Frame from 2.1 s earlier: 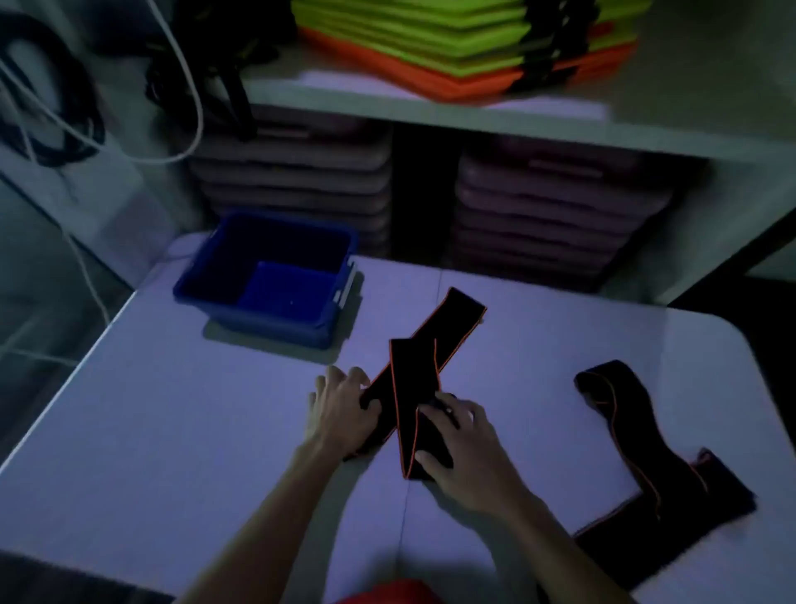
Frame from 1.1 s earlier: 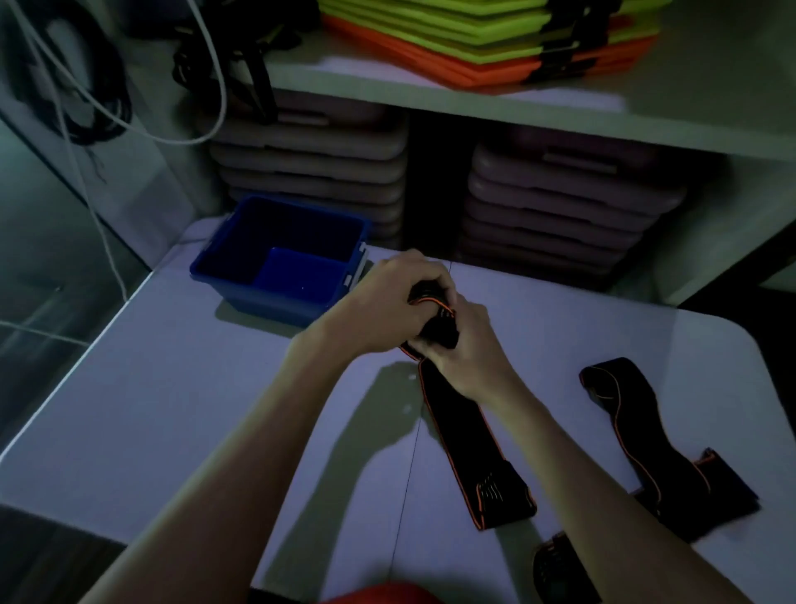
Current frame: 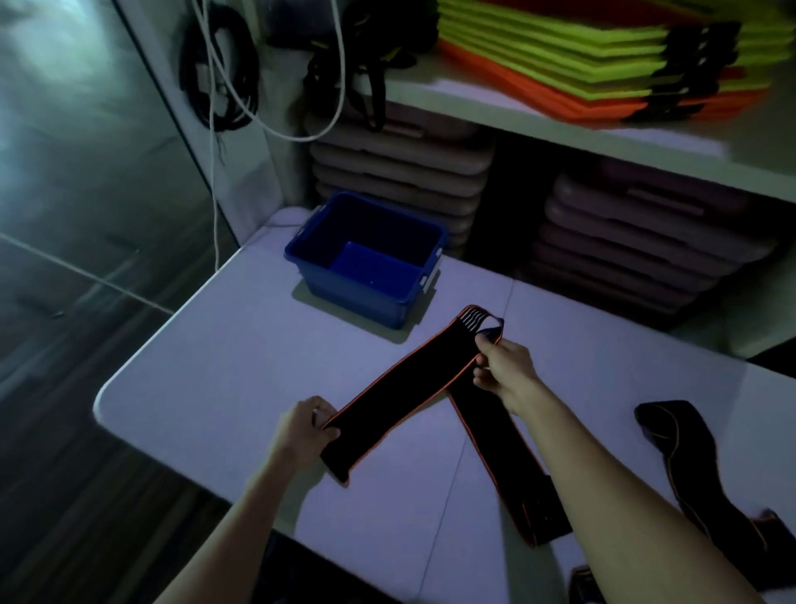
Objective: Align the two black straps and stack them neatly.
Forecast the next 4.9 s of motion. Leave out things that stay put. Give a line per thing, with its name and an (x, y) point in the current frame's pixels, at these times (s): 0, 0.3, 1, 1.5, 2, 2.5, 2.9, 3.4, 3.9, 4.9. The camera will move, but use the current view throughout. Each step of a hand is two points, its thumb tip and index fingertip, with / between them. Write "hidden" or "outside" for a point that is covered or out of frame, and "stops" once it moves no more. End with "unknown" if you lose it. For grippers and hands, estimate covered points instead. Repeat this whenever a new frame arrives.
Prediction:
black strap with orange trim: (404, 389) (393, 392) (400, 402) (400, 402) (400, 402) (400, 402) (400, 402) (400, 402) (400, 402) (428, 433)
black strap with orange trim: (507, 458) (507, 458) (501, 447) (544, 471) (525, 399) (396, 396) (395, 400) (401, 398) (406, 395) (423, 422)
left hand: (330, 438)/(332, 425) (321, 431)/(320, 411) (404, 456)/(399, 403) (500, 452)/(502, 397) (534, 388)/(532, 385) (374, 407)/(348, 419) (346, 414)/(345, 395) (350, 395)/(350, 381) (356, 404)/(352, 384) (362, 443)/(370, 433)
right hand: (476, 340)/(472, 348) (476, 347)/(471, 348) (529, 547)/(564, 510) (622, 488)/(611, 443) (597, 356)/(585, 345) (523, 337)/(528, 337) (489, 353)/(495, 355) (465, 342)/(482, 351) (489, 342)/(500, 346) (506, 351)/(506, 343)

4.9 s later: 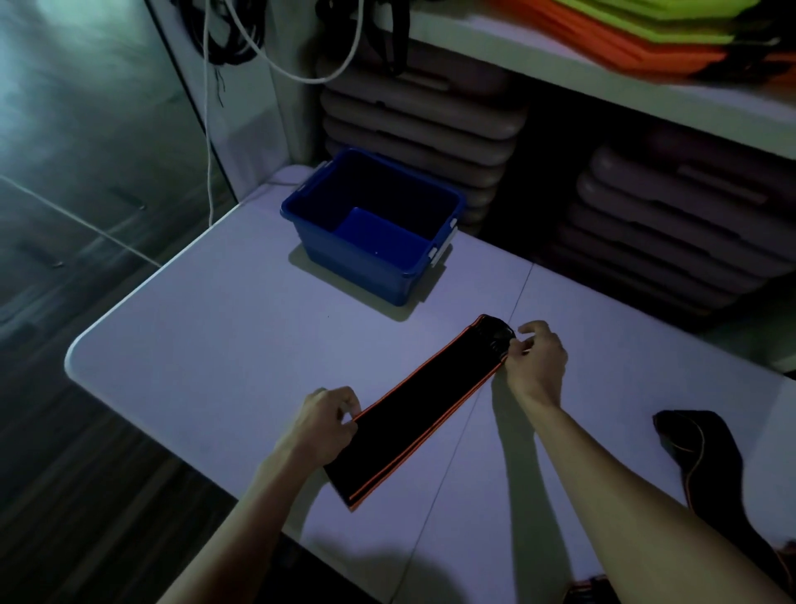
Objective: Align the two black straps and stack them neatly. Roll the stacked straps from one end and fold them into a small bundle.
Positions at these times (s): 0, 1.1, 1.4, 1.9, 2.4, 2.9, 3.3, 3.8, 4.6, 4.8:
black strap with orange trim: (423, 421) (473, 434) (479, 442) (478, 438) (478, 428) (481, 423) (482, 408) (486, 394) (482, 407) (483, 404)
black strap with orange trim: (418, 408) (469, 423) (472, 430) (472, 425) (472, 417) (475, 413) (476, 401) (478, 390) (476, 401) (476, 398)
left hand: (349, 425)/(359, 415) (404, 478)/(422, 472) (408, 491)/(420, 487) (435, 522)/(440, 493) (439, 477)/(446, 460) (445, 504)/(447, 467) (450, 474)/(455, 458) (458, 430)/(458, 427) (464, 474)/(463, 426) (464, 462)/(460, 426)
right hand: (518, 340)/(519, 330) (497, 524)/(476, 491) (500, 541)/(478, 519) (470, 535)/(459, 519) (477, 495)/(474, 489) (461, 506)/(469, 487) (468, 482)/(465, 459) (480, 448)/(480, 447) (474, 484)/(479, 447) (478, 468)/(481, 451)

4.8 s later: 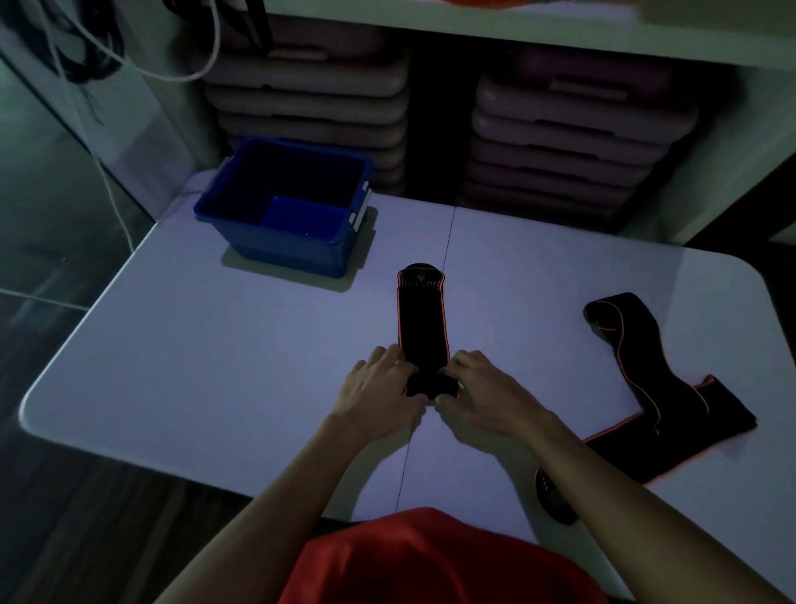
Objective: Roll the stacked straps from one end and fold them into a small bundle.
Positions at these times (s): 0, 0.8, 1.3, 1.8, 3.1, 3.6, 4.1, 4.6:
black strap with orange trim: (423, 336) (418, 327) (428, 319) (434, 324) (435, 338) (327, 337) (254, 317) (260, 314)
black strap with orange trim: (423, 336) (418, 327) (428, 319) (434, 324) (435, 338) (327, 337) (254, 317) (260, 314)
left hand: (424, 393)/(416, 365) (407, 359)/(397, 347) (413, 358)/(407, 337) (420, 344)/(409, 341) (417, 342)/(413, 341) (318, 322)/(309, 324) (245, 313)/(238, 305) (248, 314)/(223, 300)
right hand: (439, 395)/(441, 382) (433, 346)/(440, 335) (434, 367)/(436, 332) (441, 344)/(445, 346) (450, 328)/(454, 327) (330, 351)/(347, 329) (266, 335)/(268, 324) (293, 334)/(303, 310)

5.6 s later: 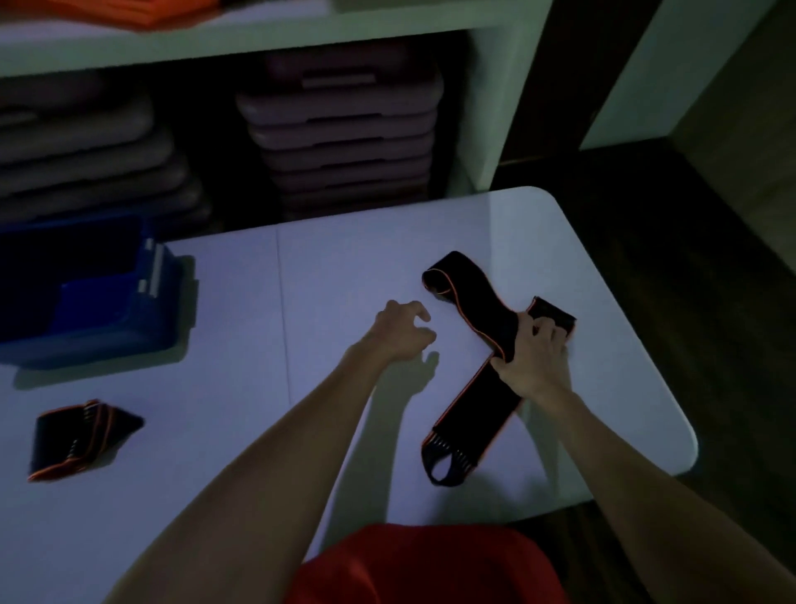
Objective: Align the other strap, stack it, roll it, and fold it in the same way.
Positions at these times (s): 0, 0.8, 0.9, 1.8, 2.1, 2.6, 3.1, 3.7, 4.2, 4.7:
black strap with orange trim: (480, 303) (457, 295) (449, 305) (374, 326) (367, 336) (347, 368) stops
black strap with orange trim: (485, 405) (485, 405) (485, 405) (485, 405) (485, 405) (504, 383) (432, 376) (380, 346) (361, 334) (363, 337)
left hand: (436, 333)/(428, 321) (431, 301)/(430, 317) (425, 272)/(444, 318) (338, 365)/(324, 337) (301, 363)/(294, 339) (371, 392)/(369, 377) (436, 427)/(411, 349) (354, 371)/(329, 357) (314, 334)/(286, 345) (292, 356)/(293, 334)
right hand: (493, 362)/(525, 322) (468, 316)/(462, 327) (450, 336)/(449, 349) (438, 293)/(449, 278) (448, 321)/(451, 302) (423, 494)/(435, 451) (435, 327)/(425, 308) (476, 281)/(459, 289) (461, 278)/(450, 280) (466, 287)/(465, 285)

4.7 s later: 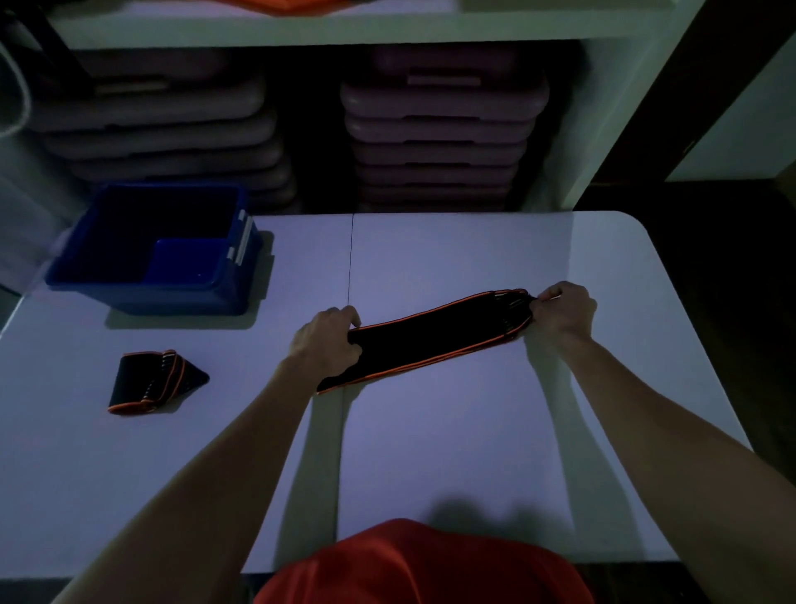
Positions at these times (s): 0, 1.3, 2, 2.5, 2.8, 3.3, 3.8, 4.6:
black strap with orange trim: (423, 360) (448, 350) (448, 380) (446, 388) (441, 384) (441, 384) (440, 392) (441, 405)
black strap with orange trim: (425, 338) (445, 336) (442, 347) (441, 350) (441, 347) (442, 349) (441, 352) (440, 361)
left hand: (354, 344)/(357, 322) (383, 383)/(374, 391) (427, 426)/(416, 437) (403, 436)/(400, 422) (408, 440)/(394, 419) (414, 446)/(406, 423) (409, 447)/(401, 425) (417, 465)/(429, 422)
right hand: (539, 305)/(539, 303) (439, 380)/(436, 367) (487, 448)/(453, 411) (450, 427)/(443, 412) (458, 433)/(450, 412) (461, 438)/(449, 418) (451, 438)/(449, 439) (444, 473)/(439, 432)

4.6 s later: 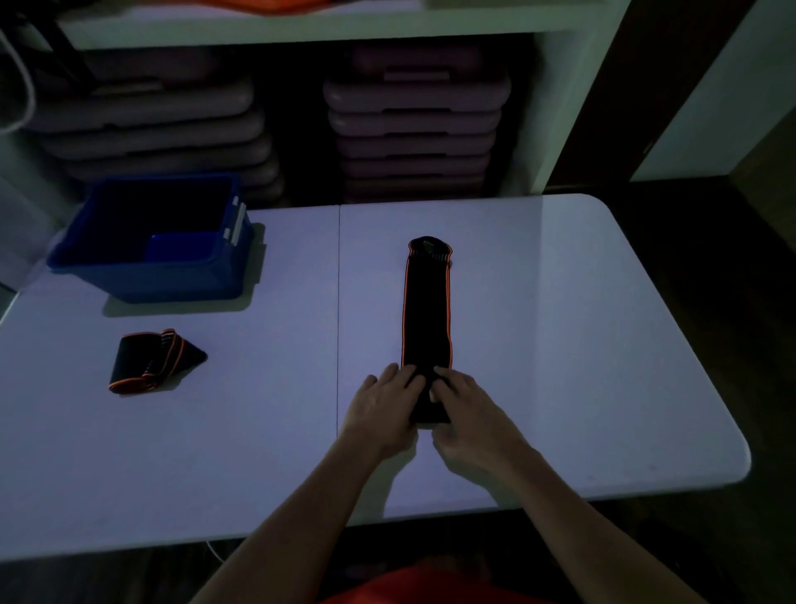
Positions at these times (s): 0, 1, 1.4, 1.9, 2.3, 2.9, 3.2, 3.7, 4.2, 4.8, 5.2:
black strap with orange trim: (428, 326) (426, 320) (426, 319) (426, 315) (425, 306) (426, 301) (423, 299) (422, 296) stops
black strap with orange trim: (428, 326) (426, 320) (426, 319) (426, 315) (425, 306) (426, 301) (423, 299) (422, 296) stops
left hand: (411, 419)/(420, 380) (421, 387)/(420, 370) (419, 380)/(420, 367) (413, 379)/(420, 362) (409, 352)/(410, 343) (417, 348)/(414, 331) (417, 372)/(420, 325) (425, 374)/(428, 310) (427, 333)/(418, 324) (415, 317)/(416, 309) (416, 331)/(412, 315)
right hand: (437, 423)/(430, 388) (438, 384)/(439, 373) (437, 381)/(438, 371) (434, 385)/(432, 379) (436, 349)/(441, 347) (435, 365)/(435, 336) (443, 358)/(435, 334) (437, 355)/(433, 331) (439, 332)/(437, 329) (438, 306)/(442, 303) (438, 333)/(435, 310)

